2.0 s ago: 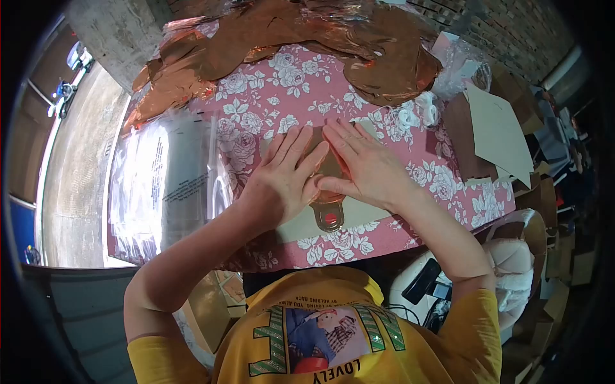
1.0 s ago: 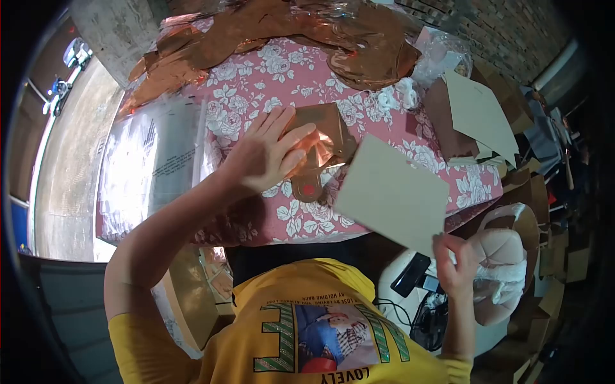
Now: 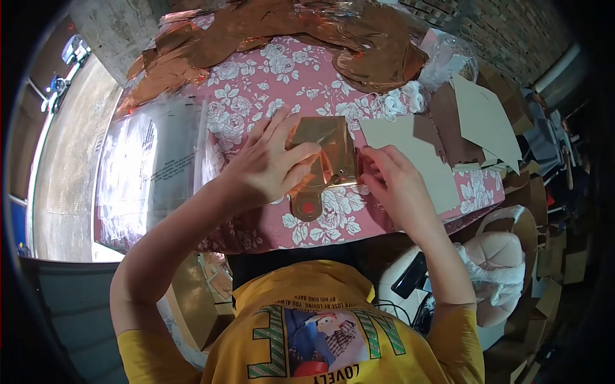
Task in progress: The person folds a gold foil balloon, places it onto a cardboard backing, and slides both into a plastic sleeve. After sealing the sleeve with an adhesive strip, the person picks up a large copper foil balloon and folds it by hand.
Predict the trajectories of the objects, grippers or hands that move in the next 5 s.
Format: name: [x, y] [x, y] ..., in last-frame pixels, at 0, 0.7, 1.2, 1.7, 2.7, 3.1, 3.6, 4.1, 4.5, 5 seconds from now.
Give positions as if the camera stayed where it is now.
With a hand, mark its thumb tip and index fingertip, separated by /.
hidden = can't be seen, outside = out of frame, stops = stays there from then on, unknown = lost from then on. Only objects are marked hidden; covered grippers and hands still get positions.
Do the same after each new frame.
folded gold foil balloon: [317, 156] [312, 155] [316, 155] [315, 154] [313, 140] [315, 144] [315, 145] [319, 155] stops
left hand: [304, 170]/[312, 149] [318, 172]/[324, 141] [318, 175]/[314, 141] [285, 141]/[279, 107] [271, 118]/[265, 111] [267, 125]/[273, 109] [269, 126]/[276, 114] [272, 126]/[276, 116] [271, 127]/[277, 120] [261, 146]/[284, 132]
right hand: [370, 178]/[368, 152] [363, 173]/[360, 145] [357, 146]/[343, 122] [346, 131]/[338, 118] [341, 116]/[347, 115] [345, 117]/[338, 100] [348, 119]/[341, 104] [352, 124]/[343, 116] [351, 124]/[341, 116] [353, 127]/[347, 119]

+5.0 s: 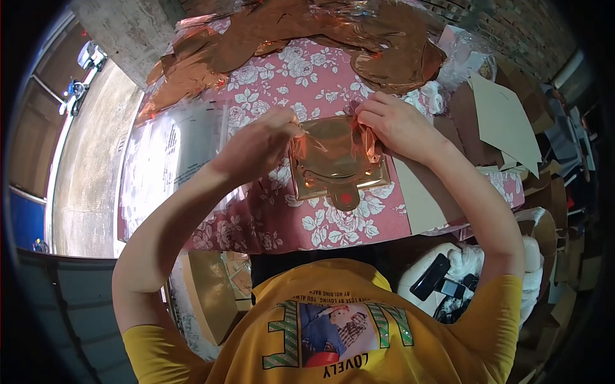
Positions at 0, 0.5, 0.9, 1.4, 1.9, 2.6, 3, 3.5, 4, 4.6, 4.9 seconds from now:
folded gold foil balloon: [338, 158] [337, 158] [336, 159] [330, 154] [330, 153] [330, 156] [336, 153] [334, 159] [349, 141] [441, 192] [441, 191]
left hand: [281, 149]/[304, 136] [324, 154]/[313, 134] [324, 158]/[320, 128] [339, 222]/[345, 164] [335, 190]/[331, 184] [330, 175]/[332, 164] [327, 174]/[329, 165] [316, 134]/[307, 123] [323, 92]/[328, 110] [393, 98]/[388, 98] [410, 99]/[410, 94]
right hand: [372, 130]/[366, 122] [376, 129]/[364, 123] [346, 171]/[343, 122] [351, 185]/[345, 129] [351, 191]/[347, 128] [351, 188]/[350, 126] [344, 204]/[343, 176] [344, 209]/[341, 181] [375, 184]/[378, 164] [464, 204]/[462, 204] [464, 203]/[464, 211]

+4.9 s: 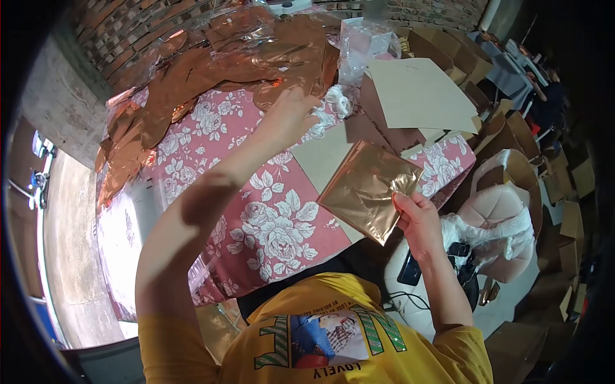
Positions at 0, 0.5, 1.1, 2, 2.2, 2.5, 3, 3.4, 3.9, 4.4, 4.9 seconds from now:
folded gold foil balloon: [370, 191] [372, 191] [374, 193] [402, 213] [400, 212] [370, 206] [351, 212] [377, 205] [367, 193] [345, 206] [293, 221]
cardboard backing card: [347, 175] [347, 175] [347, 175] [345, 180] [316, 207] [274, 218] [269, 216] [269, 216] [274, 207] [275, 208] [279, 222]
white ribbon coil: hidden [309, 92] [310, 77] [360, 181] [322, 213] [259, 213] [235, 202] [235, 202] [235, 202] [235, 202] hidden
white ribbon coil: hidden [321, 114] [317, 140] [295, 130] stops
left hand: [312, 115]/[312, 110] [304, 88]/[304, 89] [307, 64]/[305, 61] [353, 176]/[358, 171] [314, 212]/[325, 204] [262, 208]/[266, 201] [276, 142]/[271, 131] [250, 198]/[259, 171] [257, 221]/[246, 206] [249, 208]/[249, 187] [228, 228]/[231, 191]
right hand: [399, 193]/[400, 201] [402, 196]/[403, 197] [405, 198]/[402, 192] [427, 223]/[428, 221] [426, 223]/[426, 222] [401, 215]/[396, 210] [382, 220]/[381, 219] [404, 213]/[403, 207] [398, 200]/[394, 191] [376, 215]/[373, 212] [320, 230]/[320, 229]

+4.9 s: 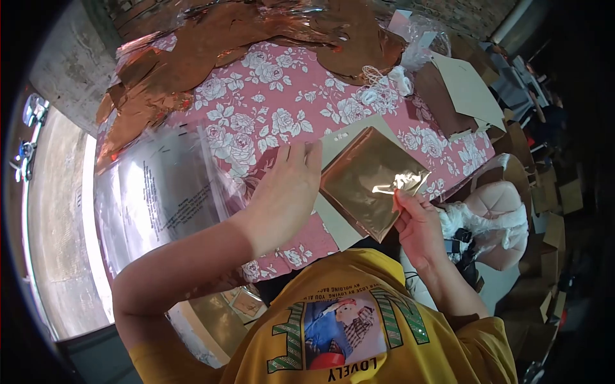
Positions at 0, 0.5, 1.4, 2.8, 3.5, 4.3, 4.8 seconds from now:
folded gold foil balloon: [373, 182] [365, 184] [364, 177] [365, 179] [364, 176] [356, 186] [352, 179]
left hand: [301, 186]/[314, 142] [297, 172]/[315, 140] [367, 229]/[370, 169] [359, 236]/[376, 178] [357, 238]/[379, 178] [345, 209]/[344, 167] [390, 193]/[375, 152]
right hand: [403, 191]/[401, 190] [392, 200]/[393, 198] [389, 195]/[387, 195] [380, 143]/[384, 138] [378, 132]/[381, 134] [369, 150]/[374, 134] [377, 149]/[371, 129]

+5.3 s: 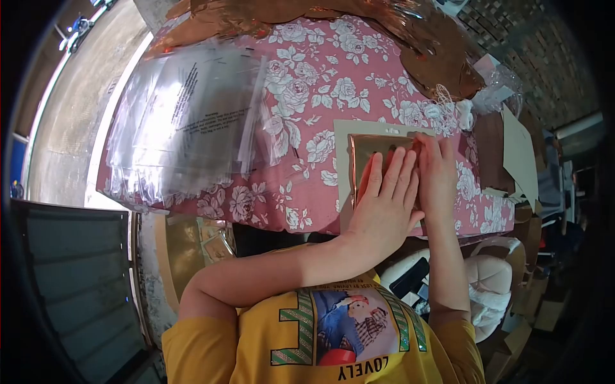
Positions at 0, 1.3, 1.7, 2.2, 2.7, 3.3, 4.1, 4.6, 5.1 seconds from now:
left hand: [417, 212]/[412, 170] [327, 152]/[337, 137] [328, 175]/[348, 149] [327, 186]/[343, 151] [347, 190]/[351, 166] [350, 182]/[344, 168] [355, 190]/[363, 146] [354, 193]/[363, 182] [356, 191]/[368, 185]
right hand: [424, 153]/[422, 138] [414, 151]/[411, 138] [415, 150]/[410, 139] [416, 149]/[410, 140] [417, 150]/[410, 139] [416, 149]/[409, 137] [416, 150]/[410, 136] [411, 157]/[412, 139] [415, 157]/[413, 141]

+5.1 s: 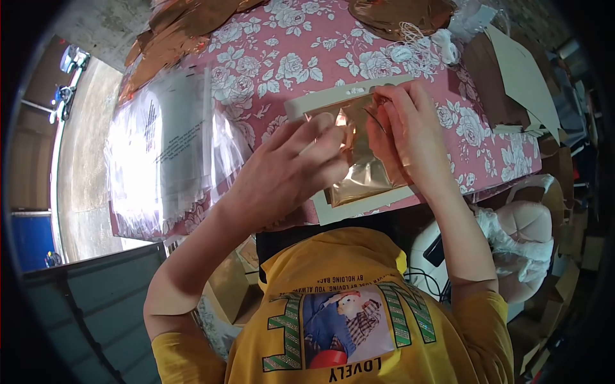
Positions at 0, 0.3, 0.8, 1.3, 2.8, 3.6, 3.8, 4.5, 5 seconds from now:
folded gold foil balloon: [356, 151] [355, 151] [358, 151] [356, 148] [385, 143] [383, 144] [377, 143] [411, 148] [467, 166]
cardboard backing card: [355, 151] [355, 151] [355, 151] [355, 151] [383, 142] [381, 143] [376, 141] [409, 149] [463, 165]
clear plastic sleeve: [168, 149] [168, 149] [168, 149] [168, 149] [168, 149] [168, 149] [168, 149] [167, 152] [184, 143]
left hand: [322, 172]/[332, 162] [320, 183]/[334, 175] [324, 188]/[336, 170] [383, 162]/[349, 129] [385, 172]/[384, 118] [382, 167]/[383, 115] [382, 166]/[386, 116] [185, 151]/[152, 136] [212, 141]/[207, 97]
right hand: [391, 112]/[380, 94] [390, 113]/[382, 95] [391, 110]/[382, 95] [385, 117]/[378, 93] [455, 176]/[457, 147] [402, 172]/[386, 177] [397, 172]/[377, 181] [441, 179]/[426, 192] [489, 203]/[473, 207]

